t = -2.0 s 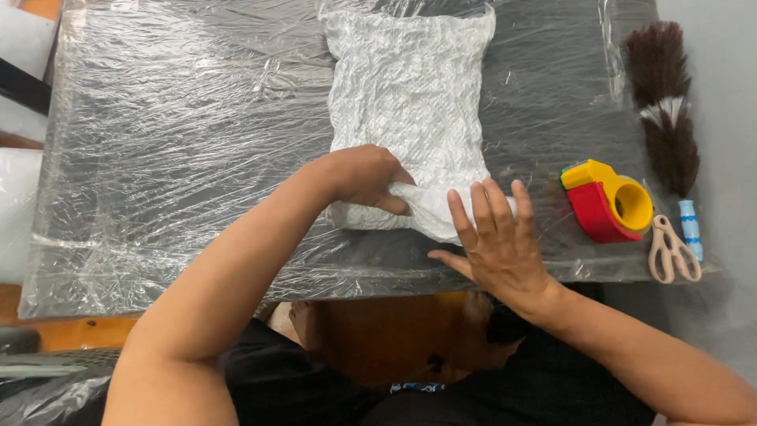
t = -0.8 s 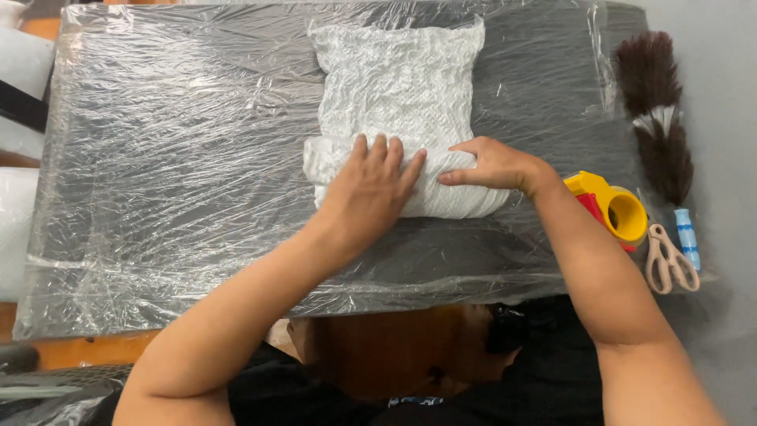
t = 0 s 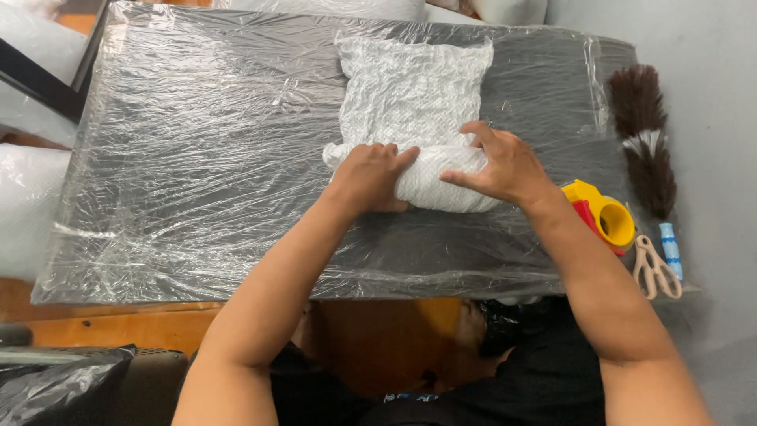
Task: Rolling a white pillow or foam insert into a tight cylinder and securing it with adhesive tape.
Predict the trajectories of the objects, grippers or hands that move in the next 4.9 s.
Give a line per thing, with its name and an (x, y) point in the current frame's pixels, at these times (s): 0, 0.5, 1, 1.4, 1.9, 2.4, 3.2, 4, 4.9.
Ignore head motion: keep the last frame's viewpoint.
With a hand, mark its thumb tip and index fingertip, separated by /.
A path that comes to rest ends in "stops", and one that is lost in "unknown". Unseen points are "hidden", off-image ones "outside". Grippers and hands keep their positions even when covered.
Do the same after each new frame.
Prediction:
white plastic-wrapped pillow: (414, 135) (420, 132) (422, 128) (419, 116) (421, 113) (423, 113) (421, 215) (438, 195) (436, 168)
left hand: (401, 209)/(415, 151) (411, 197)/(424, 150) (412, 193)/(423, 145) (420, 171)/(412, 121) (363, 63)/(357, 74) (375, 54)/(358, 78) (351, 184)/(343, 184) (451, 253)/(446, 182) (464, 149)/(436, 118)
right hand: (445, 182)/(462, 132) (453, 220)/(464, 141) (443, 211)/(451, 138) (449, 181)/(445, 128) (452, 168)/(449, 120) (457, 179)/(452, 127) (478, 279)/(452, 222) (469, 227)/(454, 180) (448, 124)/(447, 138)

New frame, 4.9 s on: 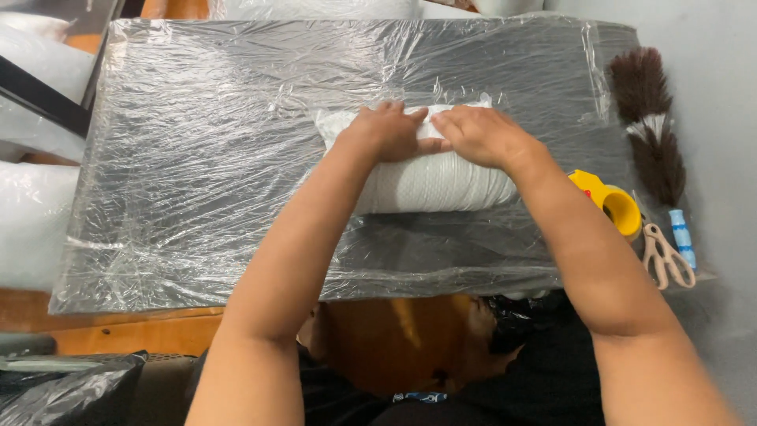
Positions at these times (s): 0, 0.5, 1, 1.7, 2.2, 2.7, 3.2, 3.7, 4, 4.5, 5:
white plastic-wrapped pillow: (428, 163) (427, 147) (422, 127) (422, 150) (426, 192) (431, 220) (440, 242) (437, 244) (440, 247) (439, 244) (439, 260)
left hand: (454, 143)/(426, 113) (429, 64)/(409, 102) (424, 49)/(397, 94) (435, 87)/(395, 105) (443, 250)/(411, 139) (430, 283)/(416, 195) (433, 296)/(430, 212) (430, 295)/(438, 236) (425, 293)/(442, 243) (423, 287)/(458, 240) (415, 273)/(451, 263)
right hand: (437, 119)/(439, 133) (420, 88)/(438, 112) (390, 72)/(426, 90) (418, 89)/(427, 99) (430, 178)/(446, 149) (431, 244)/(454, 197) (454, 290)/(459, 230) (459, 287)/(463, 250) (452, 290)/(472, 252) (452, 287)/(473, 254) (451, 310)/(483, 278)

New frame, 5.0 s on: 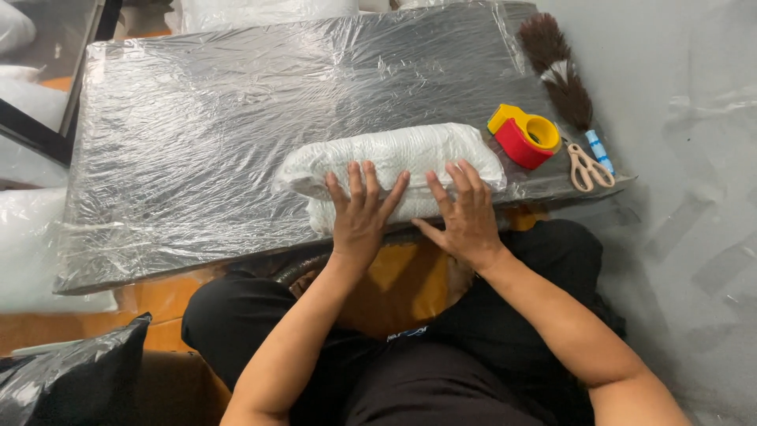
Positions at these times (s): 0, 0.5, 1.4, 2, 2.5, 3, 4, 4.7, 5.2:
white plastic-wrapped pillow: (396, 175) (396, 177) (394, 179) (381, 181) (377, 185) (373, 188) (373, 187) (379, 170) (390, 158)
red and yellow tape dispenser: (524, 136) (517, 134) (559, 93) (448, 125) (429, 146) (419, 149) (413, 156) (407, 209) (427, 267)
left hand: (381, 199)/(406, 173) (382, 200)/(406, 180) (365, 201)/(405, 182) (379, 200)/(401, 183) (386, 203)/(403, 183) (375, 207)/(380, 180) (373, 202)/(375, 174) (367, 181)/(370, 157) (394, 212)/(376, 139)
right hand: (414, 218)/(430, 173) (517, 130)/(538, 112) (572, 48)/(554, 69) (441, 92)/(428, 99) (407, 112)/(413, 127) (397, 116)/(405, 131) (399, 131)/(406, 144) (387, 210)/(390, 215) (428, 281)/(424, 280)

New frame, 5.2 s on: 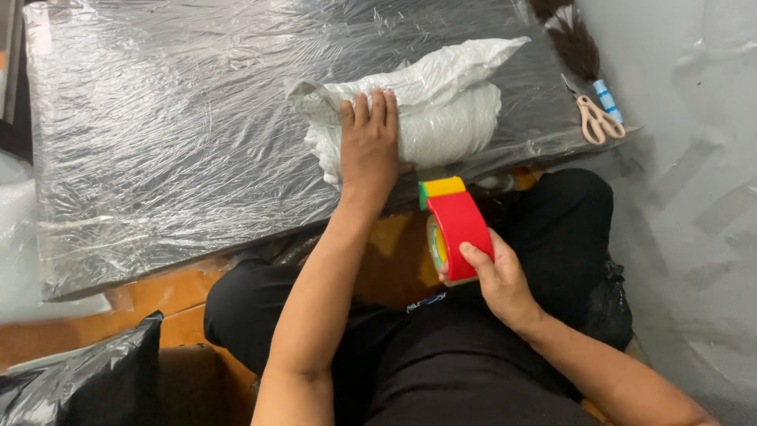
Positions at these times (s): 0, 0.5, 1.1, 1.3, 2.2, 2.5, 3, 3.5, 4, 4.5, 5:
white plastic-wrapped pillow: (405, 116) (406, 116) (412, 126) (407, 119) (411, 127) (410, 128) (412, 129) (410, 131) (407, 119) (403, 115) (421, 110)
red and yellow tape dispenser: (457, 230) (450, 226) (432, 271) (441, 267) (556, 65) (542, 71) (547, 75) stops
left hand: (410, 175)/(389, 95) (411, 181)/(391, 97) (439, 186)/(396, 111) (431, 175)/(393, 104) (424, 181)/(394, 109) (424, 184)/(395, 112) (419, 186)/(397, 117) (421, 181)/(394, 110) (423, 183)/(391, 101) (440, 171)/(392, 88) (440, 175)/(404, 81)
right hand: (466, 243)/(457, 243) (442, 243)/(439, 245) (441, 276)/(436, 274) (453, 276)/(450, 274) (533, 88)/(560, 79) (529, 91)/(555, 83) (408, 93)/(401, 76) (406, 96)/(420, 57) (432, 177)/(413, 96) (421, 168)/(463, 70) (645, 207)/(642, 204)

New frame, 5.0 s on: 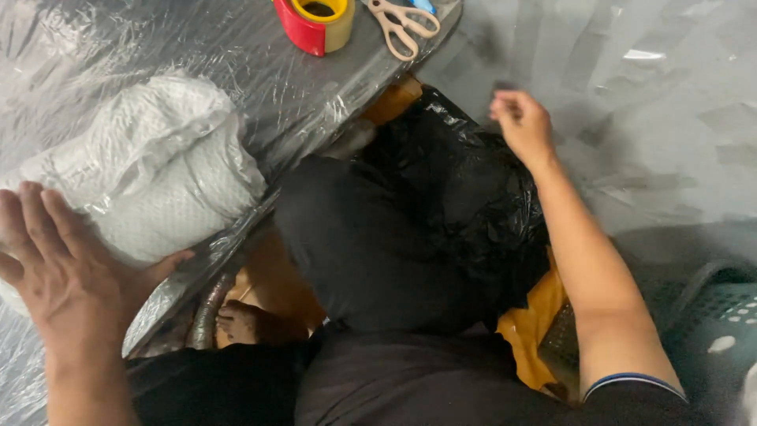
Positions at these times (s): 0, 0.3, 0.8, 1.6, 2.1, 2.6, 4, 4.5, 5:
white plastic-wrapped pillow: (118, 189) (125, 185) (105, 211) stops
black plastic bag: (473, 189) (470, 192) (461, 183) (420, 173) (1, 215) outside outside outside outside
left hand: (191, 259)/(36, 191) (187, 260)/(20, 196) (100, 238)/outside outside outside outside outside outside outside
right hand: (497, 102)/(496, 97) (508, 183)/(511, 179) (440, 162)/(444, 149) (525, 70)/(538, 63) unknown

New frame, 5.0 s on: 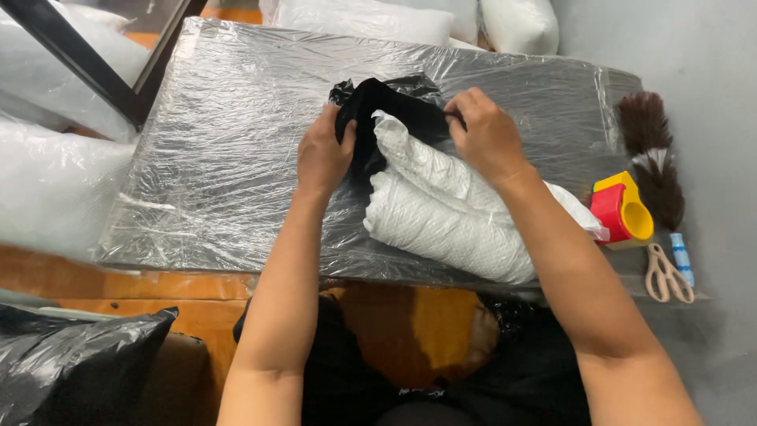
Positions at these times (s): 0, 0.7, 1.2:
white plastic-wrapped pillow: (461, 211) (474, 204) (487, 303)
black plastic bag: (393, 109) (391, 117) (397, 128)
left hand: (355, 126)/(346, 125) (367, 127)/(355, 136) (370, 137)/(359, 145)
right hand: (452, 123)/(451, 113) (464, 269)/(468, 179) (540, 341)/(490, 248)

